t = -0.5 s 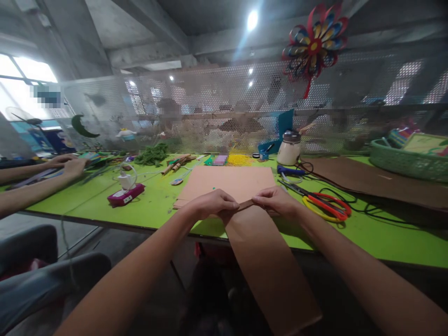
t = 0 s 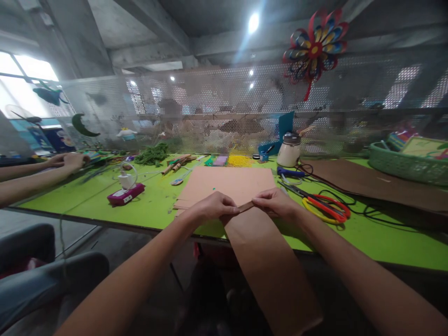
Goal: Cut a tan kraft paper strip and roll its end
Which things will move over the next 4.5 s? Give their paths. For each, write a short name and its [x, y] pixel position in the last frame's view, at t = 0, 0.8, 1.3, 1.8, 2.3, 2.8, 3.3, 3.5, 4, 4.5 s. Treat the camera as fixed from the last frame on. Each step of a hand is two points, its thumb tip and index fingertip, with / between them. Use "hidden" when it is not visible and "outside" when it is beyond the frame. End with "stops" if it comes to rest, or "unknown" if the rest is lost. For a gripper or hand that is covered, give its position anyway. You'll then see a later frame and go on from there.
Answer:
tan kraft paper strip: [266, 257] [260, 255] [259, 255] [253, 255] [253, 250] [251, 253] [251, 248] [255, 244] [252, 251] [246, 246]
left hand: [242, 213]/[236, 218] [235, 207]/[232, 210] [232, 210]/[226, 213] [229, 211]/[225, 215] [246, 206]/[247, 208] [239, 209]/[238, 211] [230, 211]/[224, 215] [229, 208]/[223, 213] [240, 208]/[242, 209] [234, 203]/[237, 207]
right hand: [252, 201]/[256, 208] [254, 195]/[260, 202] [253, 195]/[257, 201] [251, 204]/[254, 209] [250, 205]/[249, 209] [250, 206]/[250, 213] [252, 204]/[259, 212] [253, 198]/[256, 203] [251, 200]/[259, 209] [258, 193]/[257, 199]

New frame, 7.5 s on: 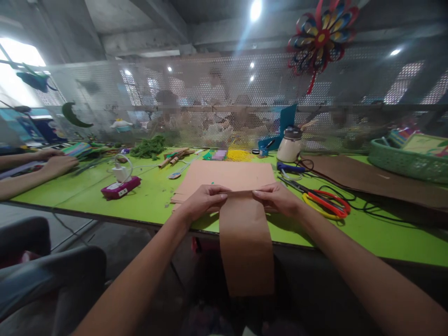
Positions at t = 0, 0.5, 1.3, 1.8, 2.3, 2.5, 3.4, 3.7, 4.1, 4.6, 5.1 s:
tan kraft paper strip: [246, 240] [246, 242] [250, 239] [251, 242] [256, 243] [257, 245] [248, 242] [249, 242] [248, 241] [251, 242] [251, 244]
left hand: [229, 196]/[232, 195] [230, 194]/[227, 200] [233, 200]/[232, 197] [234, 202]/[240, 199] [243, 202]/[239, 210] [244, 203]/[237, 211] [239, 202]/[236, 210] [237, 201]/[234, 208] [235, 203]/[237, 206] [235, 204]/[237, 208] [244, 202]/[240, 205]
right hand: [255, 195]/[260, 204] [254, 194]/[263, 203] [253, 199]/[247, 192] [255, 199]/[248, 196] [254, 200]/[247, 197] [254, 200]/[246, 198] [254, 198]/[252, 201] stops

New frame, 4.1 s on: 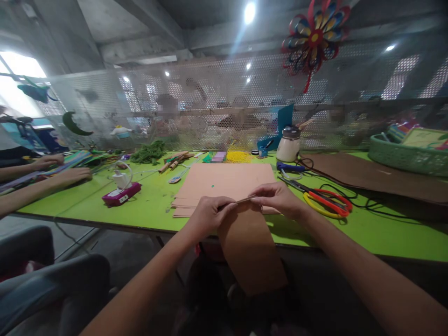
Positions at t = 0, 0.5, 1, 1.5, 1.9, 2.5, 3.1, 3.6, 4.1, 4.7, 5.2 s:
tan kraft paper strip: [250, 245] [253, 245] [253, 247] [254, 247] [255, 248] [257, 244] [260, 243] [250, 246] [260, 246] [262, 246] [268, 242]
left hand: [235, 206]/[238, 209] [235, 207]/[238, 210] [245, 204]/[241, 207] [245, 204]/[248, 207] [241, 205]/[242, 209] [229, 203]/[231, 209] [234, 199]/[232, 207] [236, 205]/[233, 209] [250, 204]/[246, 208] [230, 205]/[223, 214] [245, 204]/[245, 210]
right hand: [254, 202]/[250, 201] [253, 201]/[250, 203] [251, 199]/[252, 203] [250, 203]/[248, 207] [250, 200]/[250, 206] [251, 195]/[252, 199] [254, 192]/[252, 198] [259, 185]/[261, 194] [252, 196]/[259, 207] [253, 189]/[266, 199] [257, 207]/[245, 197]

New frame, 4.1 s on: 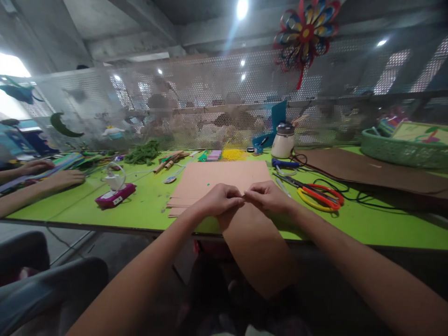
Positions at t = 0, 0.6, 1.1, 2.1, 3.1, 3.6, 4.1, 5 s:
tan kraft paper strip: [255, 243] [256, 242] [262, 238] [234, 256] [247, 248] [254, 244] [247, 241] [253, 243]
left hand: [244, 201]/[241, 206] [225, 203]/[219, 212] [239, 202]/[239, 208] [242, 196]/[244, 194] [229, 196]/[233, 195] [242, 192]/[236, 204] stops
right hand: [246, 194]/[253, 205] [247, 186]/[260, 196] [251, 205]/[239, 195] [245, 195]/[245, 197] [250, 196]/[244, 191] [249, 193]/[244, 192] [256, 199]/[243, 186] [248, 189]/[258, 197]

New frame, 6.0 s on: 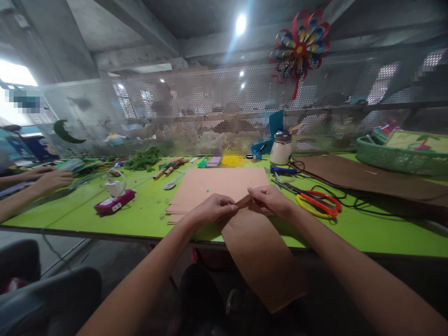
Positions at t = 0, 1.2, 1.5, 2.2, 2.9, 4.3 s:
tan kraft paper strip: [258, 250] [262, 254] [262, 249] [264, 252] [265, 247] [228, 228]
left hand: [240, 210]/[238, 216] [239, 210]/[234, 217] [236, 211]/[230, 219] [229, 211]/[223, 219] [234, 207]/[232, 212] [234, 186]/[239, 192]
right hand: [248, 191]/[254, 206] [248, 195]/[253, 202] [248, 192]/[251, 198] [247, 193]/[252, 200] [249, 190]/[251, 194] [251, 191]/[255, 197]

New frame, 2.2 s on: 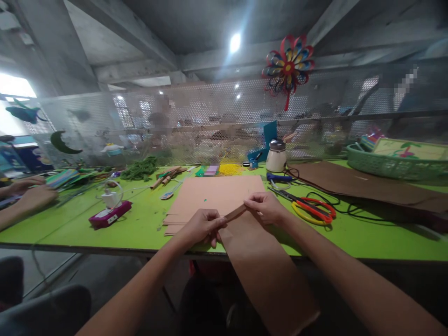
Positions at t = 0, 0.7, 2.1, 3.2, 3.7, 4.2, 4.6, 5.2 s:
tan kraft paper strip: [262, 262] [264, 257] [227, 238] [240, 254] [243, 256] [247, 251] [246, 262] [247, 261]
left hand: [228, 221]/[222, 229] [232, 216]/[230, 221] [232, 195]/[237, 201] [234, 208]/[233, 206] [232, 208]/[233, 205] [227, 211]/[234, 204] stops
right hand: [244, 202]/[250, 209] [246, 199]/[249, 203] [248, 201]/[253, 206] [248, 209]/[246, 205] [250, 207]/[246, 202] [253, 204]/[248, 199] [249, 208]/[243, 201] [251, 206]/[244, 198]

